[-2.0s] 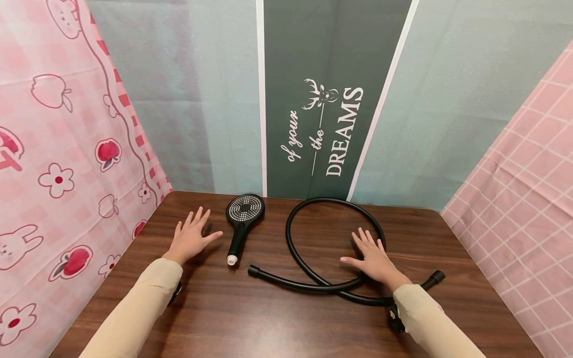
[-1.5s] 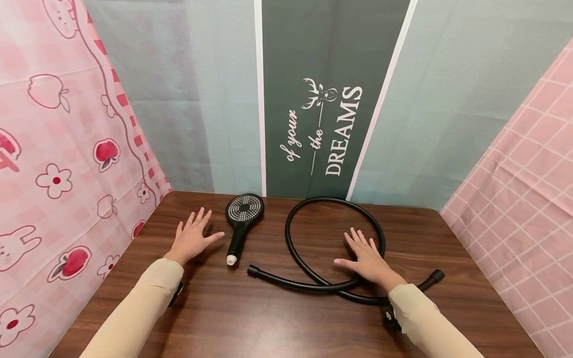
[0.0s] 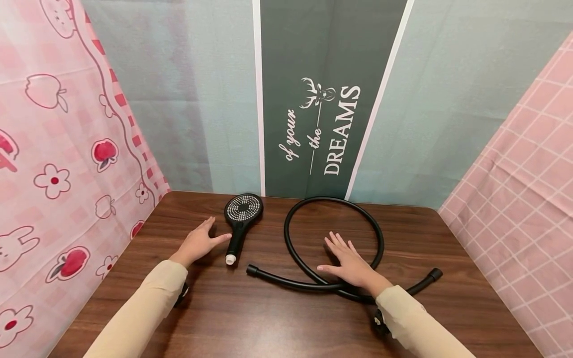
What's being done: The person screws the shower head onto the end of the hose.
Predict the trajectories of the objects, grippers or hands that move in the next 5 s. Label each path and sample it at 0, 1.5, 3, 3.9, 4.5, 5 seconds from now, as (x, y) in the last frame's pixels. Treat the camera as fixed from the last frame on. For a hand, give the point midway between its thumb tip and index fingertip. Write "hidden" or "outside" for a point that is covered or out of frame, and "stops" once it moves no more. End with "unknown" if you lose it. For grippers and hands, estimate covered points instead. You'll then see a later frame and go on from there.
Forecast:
left hand: (225, 227) (230, 230) (234, 234) (237, 235) stops

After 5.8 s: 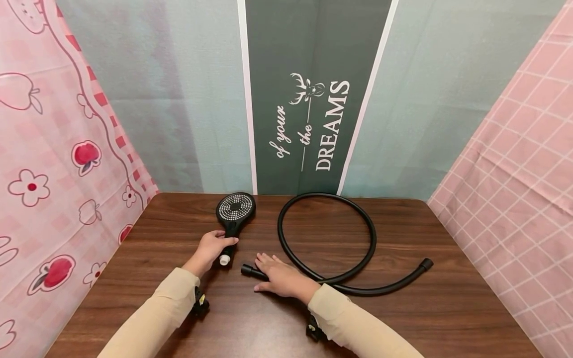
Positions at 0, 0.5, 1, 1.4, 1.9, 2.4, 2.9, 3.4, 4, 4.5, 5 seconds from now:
black handheld shower head: (235, 217) (235, 217) (234, 217) (235, 217) (235, 216) (236, 215) (236, 215) (237, 215) (231, 206) (221, 196) (224, 189)
left hand: (233, 238) (234, 239) (241, 239) (243, 238) (244, 230) (246, 228) (247, 227) (249, 228) (245, 223) (241, 213) (247, 209)

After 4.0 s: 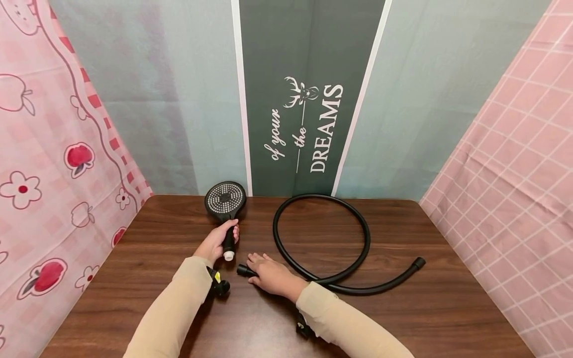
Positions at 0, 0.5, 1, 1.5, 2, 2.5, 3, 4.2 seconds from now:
black handheld shower head: (227, 208) (216, 197) (219, 191) (222, 186) (212, 184) (203, 183) (196, 180) (184, 174)
left hand: (240, 224) (237, 214) (243, 210) (245, 208) (236, 203) (231, 198) (227, 191) (216, 184)

